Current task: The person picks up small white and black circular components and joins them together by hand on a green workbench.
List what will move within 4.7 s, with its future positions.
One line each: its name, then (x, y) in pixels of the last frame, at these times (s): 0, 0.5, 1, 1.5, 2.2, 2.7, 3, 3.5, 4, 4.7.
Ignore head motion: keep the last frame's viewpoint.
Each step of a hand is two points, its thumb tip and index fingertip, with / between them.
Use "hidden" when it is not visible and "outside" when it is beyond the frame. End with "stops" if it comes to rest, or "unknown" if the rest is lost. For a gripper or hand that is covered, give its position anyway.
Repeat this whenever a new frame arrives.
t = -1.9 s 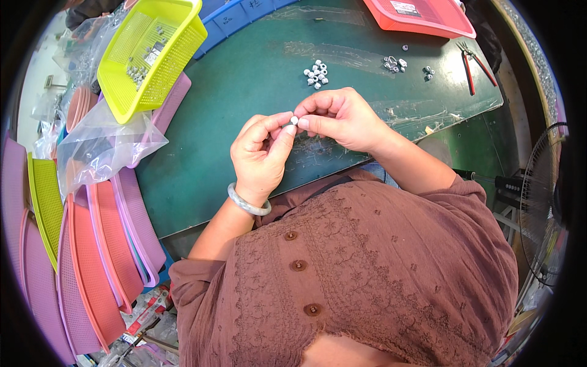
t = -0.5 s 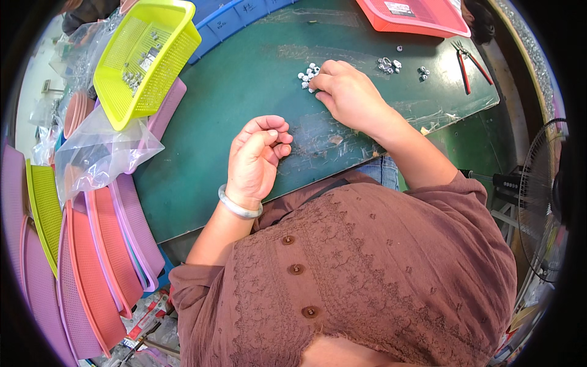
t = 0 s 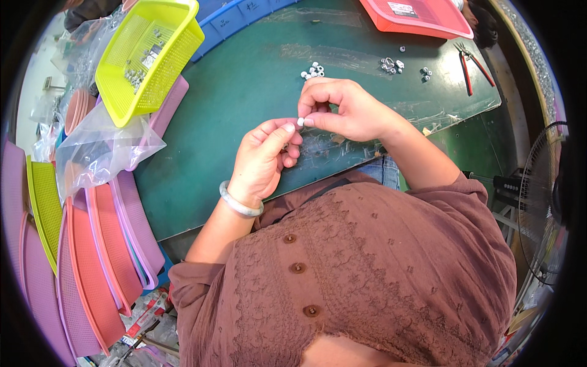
right hand: (309, 119)/(307, 115) (305, 126)/(300, 123) (301, 124)/(296, 122) (300, 123)/(294, 121) (300, 125)/(294, 122) (302, 127)/(296, 122) (302, 130)/(295, 122) (303, 131)/(297, 123) stops

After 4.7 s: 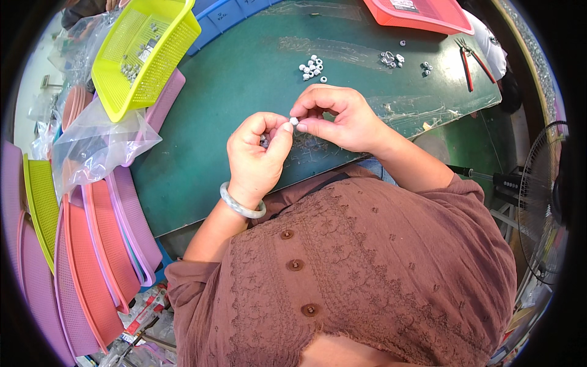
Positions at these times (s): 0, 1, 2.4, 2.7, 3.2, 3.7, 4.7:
small white and black ring component: (293, 121) (278, 128) hidden hidden hidden hidden hidden
small white and black ring component: hidden (306, 76) (291, 117) (291, 117) stops
left hand: (289, 127)/(287, 127) (270, 130)/(271, 131) (284, 120)/(288, 121) (285, 120)/(289, 119) (285, 121)/(289, 119) (287, 123)/(289, 119) (288, 125)/(288, 123)
right hand: (304, 126)/(298, 119) (318, 80)/(312, 76) (298, 117)/(294, 113) (299, 118)/(295, 114) (300, 124)/(295, 116) stops

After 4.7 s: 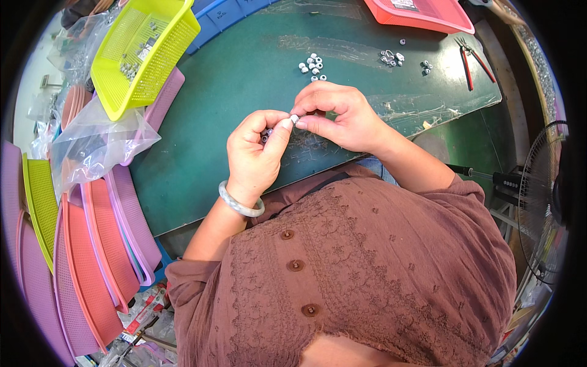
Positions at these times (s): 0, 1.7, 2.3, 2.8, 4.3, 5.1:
small white and black ring component: (294, 118) (285, 135) hidden hidden hidden hidden
small white and black ring component: hidden (316, 81) (293, 113) (295, 112) (298, 109) (298, 114)
handful of white and black ring components: (266, 135) (280, 141) hidden hidden hidden hidden
right hand: (302, 124)/(299, 116) (323, 85)/(324, 80) (302, 117)/(296, 110) (302, 116)/(295, 110) (306, 107)/(298, 109) (305, 112)/(296, 111)

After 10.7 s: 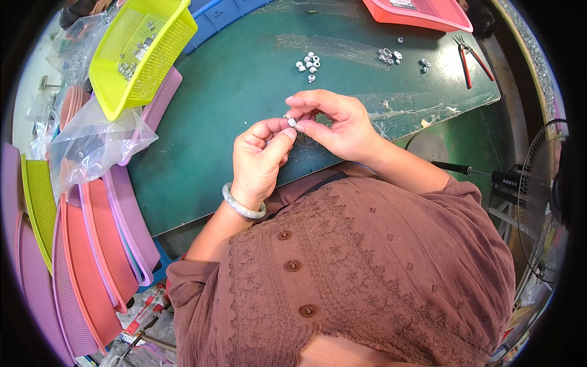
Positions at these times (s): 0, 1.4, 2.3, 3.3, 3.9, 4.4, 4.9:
small white and black ring component: (312, 78) (290, 111) (290, 113) (292, 114) (292, 116) stops
left hand: (289, 129)/(292, 124) (282, 115)/(288, 114) (283, 115)/(287, 116) (286, 122)/(289, 115) (285, 121)/(289, 115) (288, 125)/(286, 116) (287, 127)/(285, 118)

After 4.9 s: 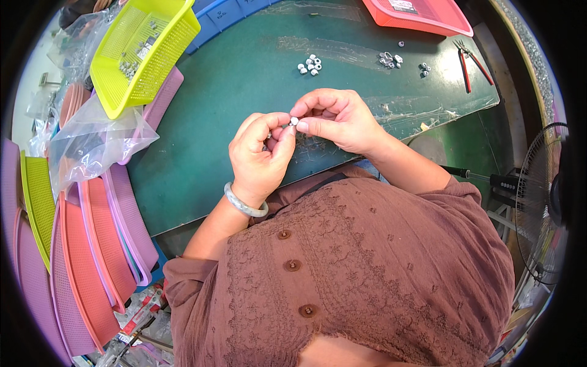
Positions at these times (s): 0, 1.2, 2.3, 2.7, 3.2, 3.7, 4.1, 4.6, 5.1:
small white and black ring component: hidden hidden (299, 76) (286, 106) (285, 111) (288, 115) stops
left hand: (288, 129)/(286, 120) (295, 129)/(294, 124) (273, 113)/(283, 114) (277, 111)/(284, 111) (279, 115)/(285, 109) (281, 116)/(285, 117) (286, 122)/(287, 113) stops
right hand: (302, 126)/(294, 115) (305, 123)/(293, 103) (306, 77)/(299, 73) (295, 108)/(284, 103) (295, 115)/(290, 106) (296, 118)/(292, 110) (299, 115)/(298, 110) (298, 115)/(298, 112) (298, 113)/(296, 116)

